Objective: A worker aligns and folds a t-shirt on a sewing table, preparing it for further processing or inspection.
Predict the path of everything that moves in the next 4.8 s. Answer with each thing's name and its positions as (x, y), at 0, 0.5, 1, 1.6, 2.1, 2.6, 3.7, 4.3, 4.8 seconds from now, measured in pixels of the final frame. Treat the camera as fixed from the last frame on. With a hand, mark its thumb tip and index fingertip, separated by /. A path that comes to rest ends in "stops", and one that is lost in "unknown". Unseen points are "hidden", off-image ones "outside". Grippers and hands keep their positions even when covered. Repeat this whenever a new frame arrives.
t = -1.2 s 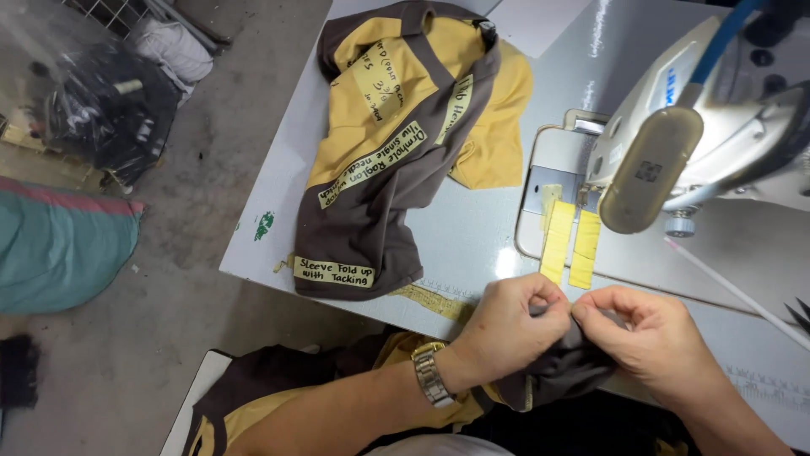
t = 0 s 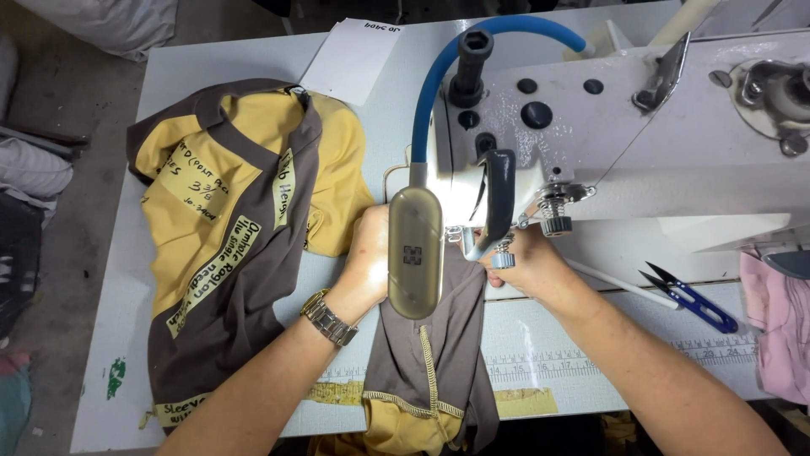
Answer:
brown and yellow t-shirt without tape labels: (428, 361) (427, 359) (428, 354) (429, 356) (430, 350) (431, 352) (432, 353) (433, 352) (425, 410)
left hand: (422, 224)/(421, 231) (426, 230)/(423, 233) (430, 229)/(426, 228) (437, 235)/(428, 233) (438, 235)/(434, 232) (447, 239)/(442, 234) (460, 243)/(454, 235) (468, 244)/(463, 234) (435, 311)/(435, 310)
right hand: (477, 246)/(481, 254) (478, 249)/(482, 261) (475, 227)/(478, 242) (472, 243)/(481, 247) (478, 245)/(482, 254) (477, 244)/(479, 255) (474, 243)/(480, 252) (472, 244)/(481, 260) (471, 313)/(477, 314)

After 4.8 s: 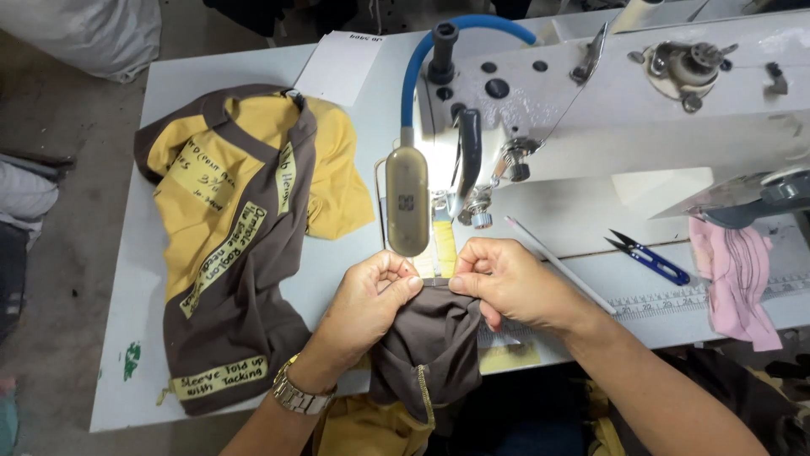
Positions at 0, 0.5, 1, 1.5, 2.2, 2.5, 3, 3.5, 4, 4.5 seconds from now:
brown and yellow t-shirt without tape labels: (418, 367) (414, 402) (398, 424) (418, 426) outside outside outside outside outside outside
left hand: (422, 279)/(422, 279) (439, 330)/(438, 325) (428, 358)/(436, 355) outside/(383, 421) (327, 440)/(344, 436) outside/(400, 426) outside (158, 439)/(164, 435) (343, 433)/(338, 436) outside
right hand: (454, 280)/(459, 282) (446, 330)/(439, 322) (446, 350)/(445, 354) (496, 349)/(488, 351) (514, 395)/(518, 415) (522, 405)/(510, 414) (547, 419)/(522, 385) (398, 398)/(384, 399) outside outside

